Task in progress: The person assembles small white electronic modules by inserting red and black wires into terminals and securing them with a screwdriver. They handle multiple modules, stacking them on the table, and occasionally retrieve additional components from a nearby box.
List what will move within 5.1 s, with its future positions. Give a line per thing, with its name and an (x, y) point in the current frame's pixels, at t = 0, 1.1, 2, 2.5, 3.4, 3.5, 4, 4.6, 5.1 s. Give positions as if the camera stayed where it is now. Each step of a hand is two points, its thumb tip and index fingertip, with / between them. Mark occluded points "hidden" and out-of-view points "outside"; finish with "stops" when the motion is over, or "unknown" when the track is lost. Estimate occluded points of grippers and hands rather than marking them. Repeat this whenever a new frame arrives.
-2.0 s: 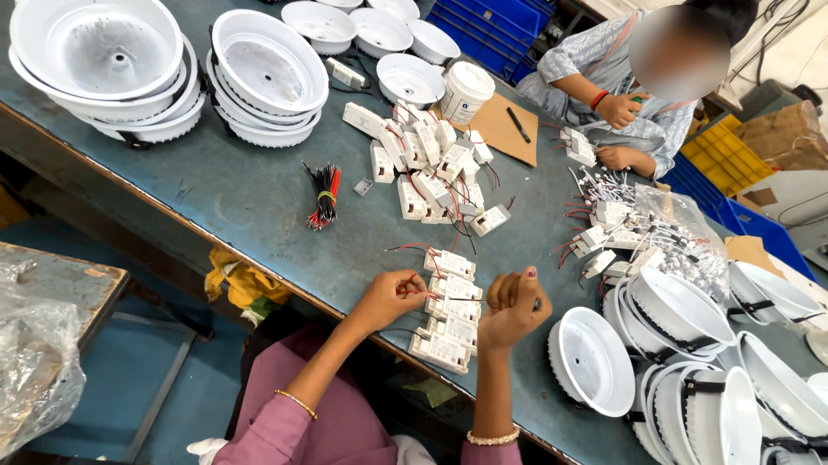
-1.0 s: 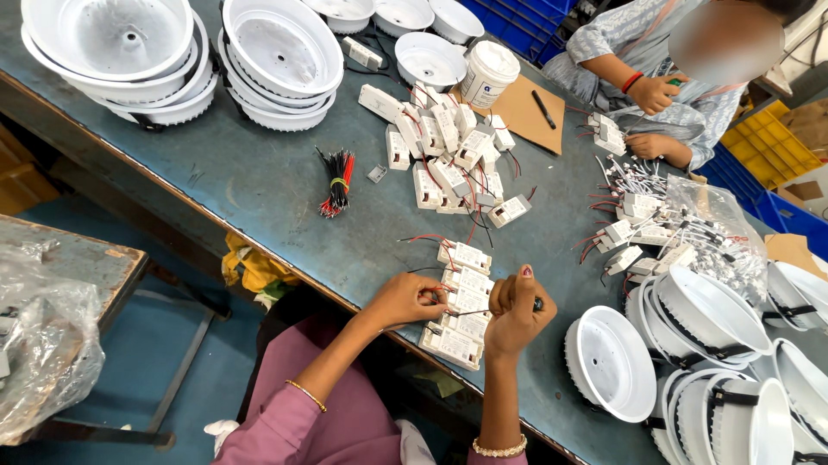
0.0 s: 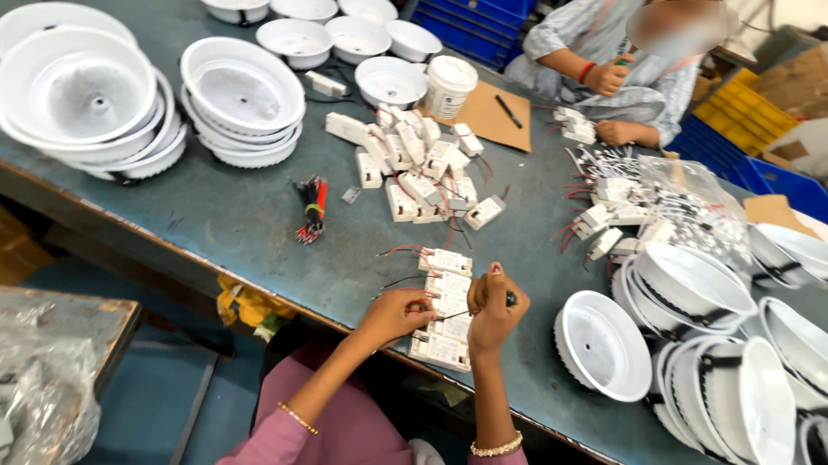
green-handled screwdriver: (486, 306) (486, 324) (475, 320) (477, 321) (479, 321) (477, 327) (474, 334) (477, 334) (485, 326)
left hand: (434, 317)/(429, 312) (422, 328)/(419, 322) (418, 329)/(415, 321) (418, 333)/(411, 328) (422, 334)/(420, 334) (435, 341)/(427, 336) (506, 403)/(506, 383) (518, 411)/(517, 385) (517, 417)/(516, 389)
right hand: (499, 268)/(491, 303) (498, 286)/(490, 323) (485, 281)/(477, 318) (487, 282)/(480, 318) (490, 282)/(483, 318) (488, 286)/(480, 323) (482, 294)/(476, 329) (493, 290)/(490, 329) (498, 287)/(492, 326)

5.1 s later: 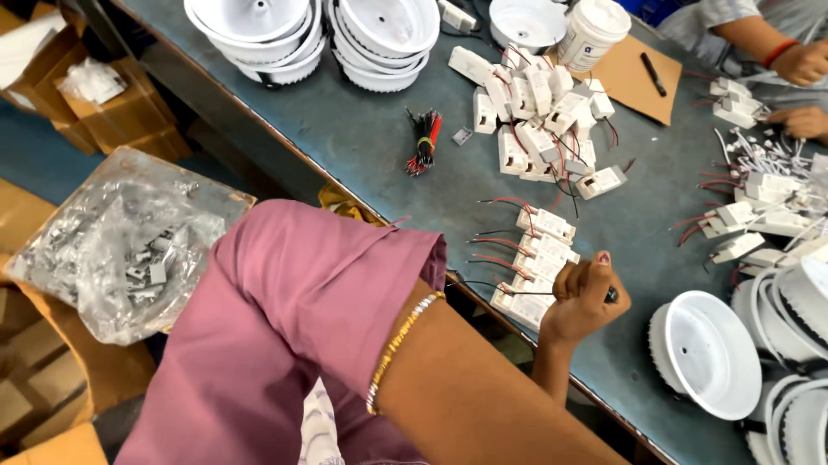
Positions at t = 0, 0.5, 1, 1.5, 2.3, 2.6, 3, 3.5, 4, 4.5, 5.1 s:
green-handled screwdriver: (574, 294) (580, 309) (597, 330) (621, 323) stops
small grey plastic cover: (462, 136) (462, 136) (462, 136) (462, 136) (474, 145) (521, 303) (545, 310) (513, 298) (509, 298) stops
left hand: (598, 387)/(600, 361) (481, 408)/(497, 400) (447, 360)/(459, 342) (505, 312)/(515, 276) (477, 155)/(472, 146) (519, 294)/(528, 281) (507, 289)/(514, 276) (491, 293)/(492, 288) (490, 293)/(489, 289) (492, 290)/(489, 286) (497, 292)/(494, 278)
right hand: (603, 257)/(584, 296) (621, 282)/(597, 312) (593, 310)/(590, 316) (552, 327)/(567, 316) (534, 327)/(545, 305) (508, 323)/(532, 283) (524, 319)/(549, 288) (493, 311)/(509, 282) stops

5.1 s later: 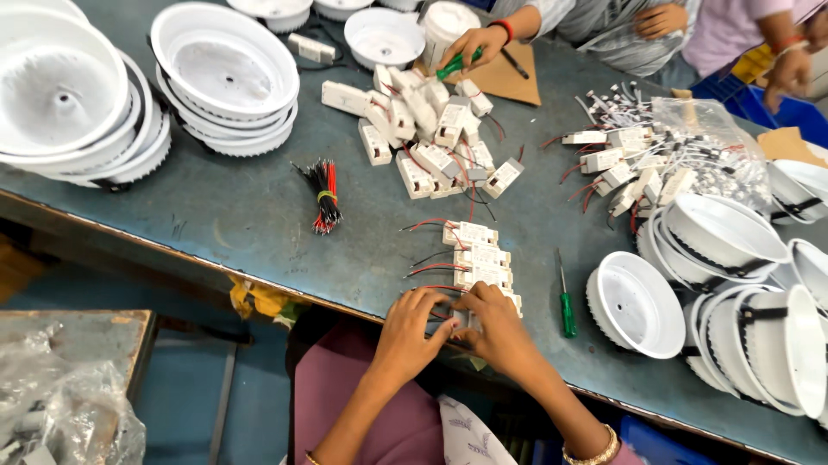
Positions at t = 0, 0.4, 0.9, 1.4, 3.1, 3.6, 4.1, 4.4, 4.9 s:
small grey plastic cover: hidden hidden hidden hidden hidden hidden (93, 432) (428, 385) (488, 358)
left hand: (453, 322)/(445, 307) (453, 338)/(448, 313) (443, 328)/(444, 314) (455, 334)/(448, 320) (291, 273)/(307, 266) (48, 442)/(11, 441) (114, 429)/(90, 419) (437, 390)/(422, 335) (485, 340)/(487, 321)

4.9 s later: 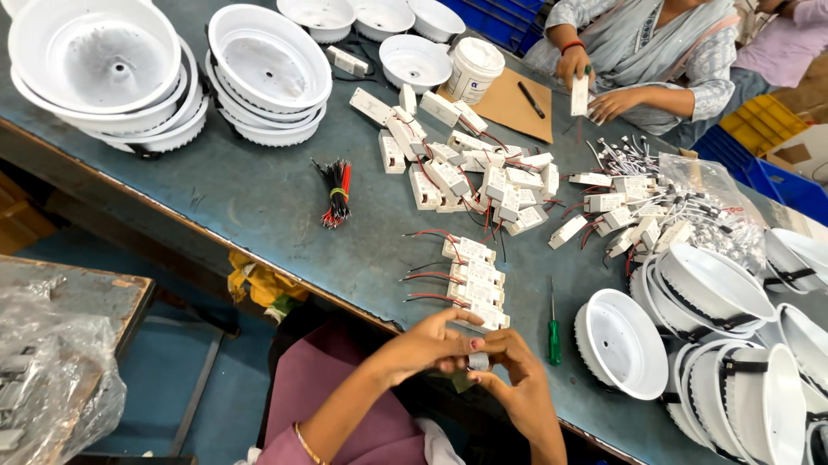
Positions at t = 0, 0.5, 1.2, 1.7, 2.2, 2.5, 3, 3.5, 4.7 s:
white module with wires: (480, 316) (480, 316) (482, 336) (476, 336) (471, 343) (449, 326) stops
small grey plastic cover: (477, 360) (467, 356) (479, 331) (467, 329) (464, 338) (444, 321) (450, 324) (452, 320) (468, 321)
left hand: (477, 341)/(481, 327) (459, 338)/(468, 333) (446, 326)/(444, 323) (447, 328)/(445, 325) (449, 331)/(445, 325) (452, 336)/(451, 310) (451, 339)/(448, 310) (450, 330)/(445, 311) (455, 330)/(461, 308)
right hand: (471, 370)/(476, 340) (465, 376)/(465, 337) (474, 351)/(479, 317) (463, 348)/(470, 319) (466, 354)/(470, 326) (451, 344)/(458, 319) (440, 339)/(463, 318) (441, 331)/(458, 317) (457, 334)/(468, 313)

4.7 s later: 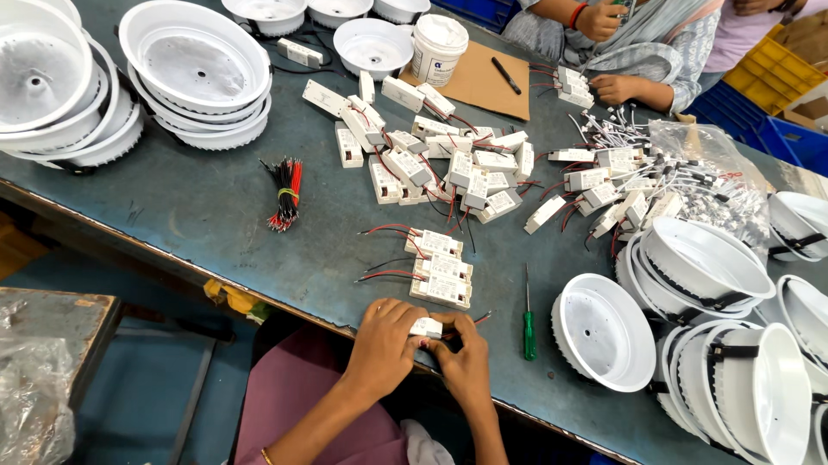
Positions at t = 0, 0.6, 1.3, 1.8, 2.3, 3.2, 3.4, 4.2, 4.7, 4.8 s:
white module with wires: (424, 328) (421, 231) hidden hidden hidden hidden hidden hidden hidden hidden
small grey plastic cover: (435, 329) (437, 220) hidden hidden hidden hidden hidden hidden hidden hidden
left hand: (419, 340)/(424, 316) (426, 223)/(420, 221) (338, 171)/(326, 147) outside outside outside outside outside outside outside
right hand: (425, 343)/(436, 320) (474, 331)/(500, 317) (472, 334)/(483, 322) (456, 326)/(464, 315) unknown

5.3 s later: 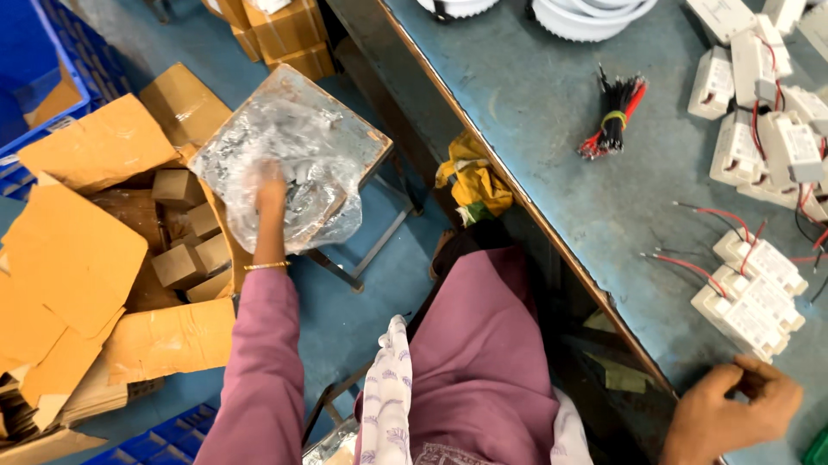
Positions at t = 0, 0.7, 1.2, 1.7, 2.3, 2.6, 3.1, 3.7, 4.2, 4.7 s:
white module with wires: (739, 323) (739, 323) (739, 323) (739, 323) outside outside (795, 342) (731, 323) (765, 338) (784, 344)
small grey plastic cover: hidden hidden (607, 349) outside (812, 386) (825, 382) (811, 332) (777, 328) (728, 321) (747, 332)
small grey plastic cover: hidden hidden (576, 325) (618, 233) (662, 134) stops
small grey plastic cover: hidden hidden (580, 328) (623, 247) (671, 160) stops
left hand: (271, 154)/(269, 155) (300, 171)/(293, 182) (606, 343)/(597, 339) (718, 144)/(723, 144) (756, 303)/(783, 277) (737, 297)/(763, 280) (675, 302)/(697, 295) (622, 277)/(627, 270) (679, 304)/(677, 297) (705, 318)/(697, 309)
right hand: (734, 386)/(730, 379) (729, 397)/(726, 387) (620, 353)/(620, 329) (827, 398)/outside (795, 385)/outside (798, 388)/outside (784, 344)/outside (744, 335)/(786, 313) (713, 339)/(740, 308) (732, 349)/(756, 314)

